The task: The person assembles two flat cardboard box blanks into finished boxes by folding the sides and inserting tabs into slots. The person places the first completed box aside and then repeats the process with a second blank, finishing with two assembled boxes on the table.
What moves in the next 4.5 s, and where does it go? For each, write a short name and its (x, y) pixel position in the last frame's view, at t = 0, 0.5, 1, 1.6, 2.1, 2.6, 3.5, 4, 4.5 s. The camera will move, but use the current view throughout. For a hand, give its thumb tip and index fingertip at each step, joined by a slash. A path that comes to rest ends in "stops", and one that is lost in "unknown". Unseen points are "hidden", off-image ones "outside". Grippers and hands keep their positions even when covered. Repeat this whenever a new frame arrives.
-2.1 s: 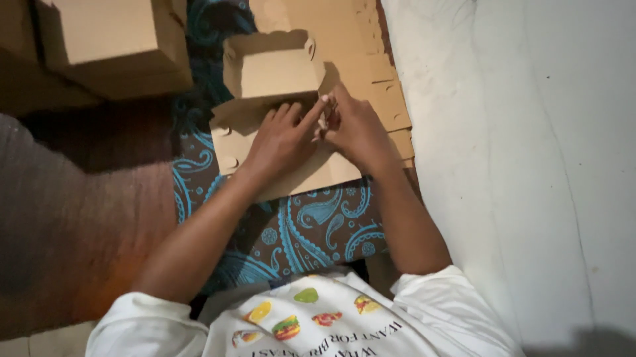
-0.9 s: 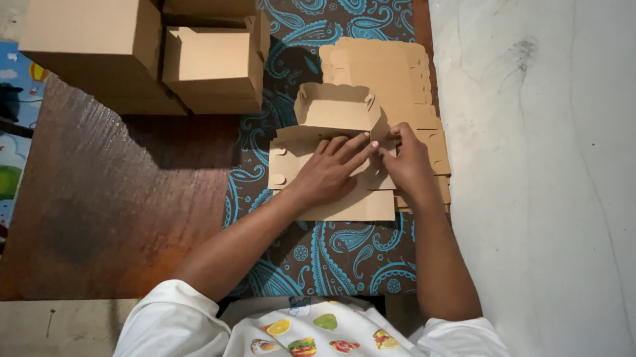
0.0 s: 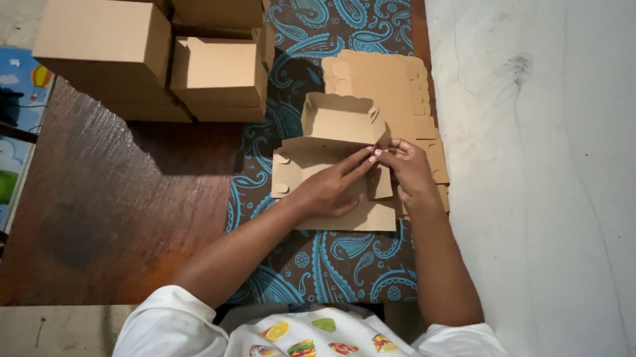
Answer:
brown cardboard box with scalloped lid: (338, 153) (338, 153) (335, 152) (338, 151) (349, 152) (347, 145) stops
left hand: (357, 199)/(377, 159) (357, 200)/(373, 162) (363, 196)/(374, 162) (354, 180)/(369, 162) (304, 148)/(306, 134) (301, 141)/(296, 133) (300, 158)/(294, 147) (296, 157)/(294, 145) (295, 148)/(300, 135)
right hand: (370, 155)/(378, 142) (378, 152)/(382, 143) (376, 152)/(383, 136) (382, 159)/(382, 138) (386, 154)/(398, 124) (308, 185)/(307, 165) (319, 168)/(321, 136) (320, 169)/(322, 136) (312, 170)/(315, 139)

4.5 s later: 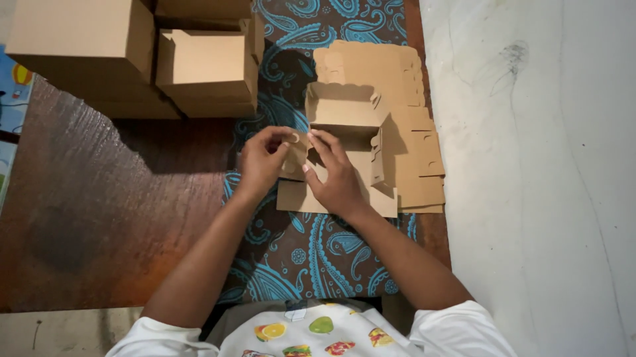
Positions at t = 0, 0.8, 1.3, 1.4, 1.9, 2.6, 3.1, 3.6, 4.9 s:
left hand: (287, 145)/(292, 131) (296, 140)/(286, 124) (298, 142)/(287, 125) (298, 142)/(286, 126) (297, 139)/(292, 125) (300, 143)/(294, 141) (346, 189)/(349, 185) (386, 209)/(393, 202) (368, 182)/(370, 162)
right hand: (306, 167)/(307, 135) (304, 167)/(304, 135) (303, 167)/(301, 139) (305, 165)/(303, 138) (309, 162)/(304, 137) (307, 167)/(306, 132) (370, 171)/(364, 155) (369, 169)/(362, 153) (368, 166)/(365, 143)

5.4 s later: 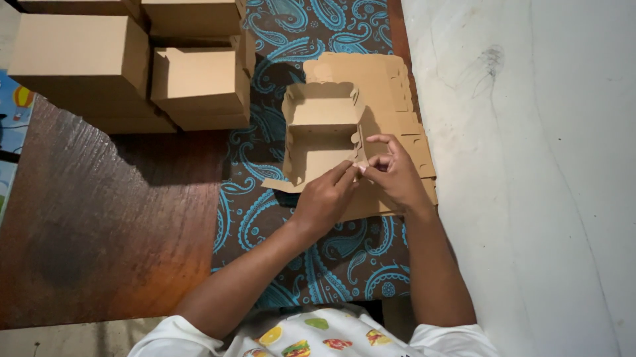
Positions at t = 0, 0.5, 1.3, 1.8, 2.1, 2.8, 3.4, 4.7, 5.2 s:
brown cardboard box with scalloped lid: (322, 137) (322, 137) (331, 131) (324, 126) (321, 126) (338, 130) (339, 131) (324, 149) (337, 152)
left hand: (359, 184)/(358, 166) (359, 181)/(357, 167) (301, 168)/(279, 156) (298, 176)/(292, 177) (285, 163)/(287, 169) (307, 164)/(306, 166) (300, 165)/(303, 163) (307, 194)/(294, 203) (301, 197)/(287, 195)
right hand: (360, 172)/(367, 138) (366, 165)/(365, 154) (368, 166)/(362, 161) (300, 193)/(296, 183) (308, 186)/(311, 187) (311, 177)/(309, 169) (309, 178)/(309, 166) (381, 133)/(373, 122) (383, 134)/(384, 121)

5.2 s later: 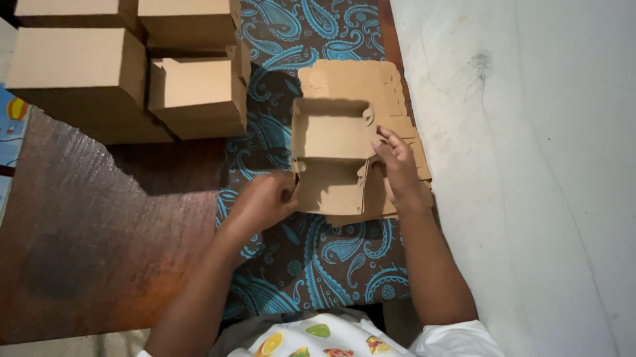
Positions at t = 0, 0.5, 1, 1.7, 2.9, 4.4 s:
brown cardboard box with scalloped lid: (332, 159) (320, 152) (314, 163) (313, 164) (310, 156) (320, 164)
left hand: (298, 204)/(284, 202) (281, 141)/(285, 116) (287, 185)/(291, 146) (299, 192)/(296, 146) (323, 176)/(319, 173) (288, 185)/(283, 152)
right hand: (377, 140)/(378, 127) (366, 164)/(377, 121) (351, 172)/(341, 160) (347, 209)/(338, 174) (350, 157)/(360, 148) (362, 174)/(346, 146)

